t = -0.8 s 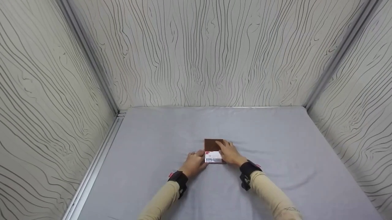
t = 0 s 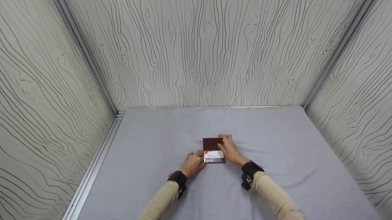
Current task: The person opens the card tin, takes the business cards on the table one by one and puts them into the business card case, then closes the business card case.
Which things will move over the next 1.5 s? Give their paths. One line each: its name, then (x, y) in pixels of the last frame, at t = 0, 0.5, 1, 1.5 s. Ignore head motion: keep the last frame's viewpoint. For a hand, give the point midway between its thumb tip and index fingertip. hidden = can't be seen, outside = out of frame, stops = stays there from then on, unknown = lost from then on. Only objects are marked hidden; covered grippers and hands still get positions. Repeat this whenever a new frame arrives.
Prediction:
right hand: (223, 145) (222, 152) (223, 160) unknown

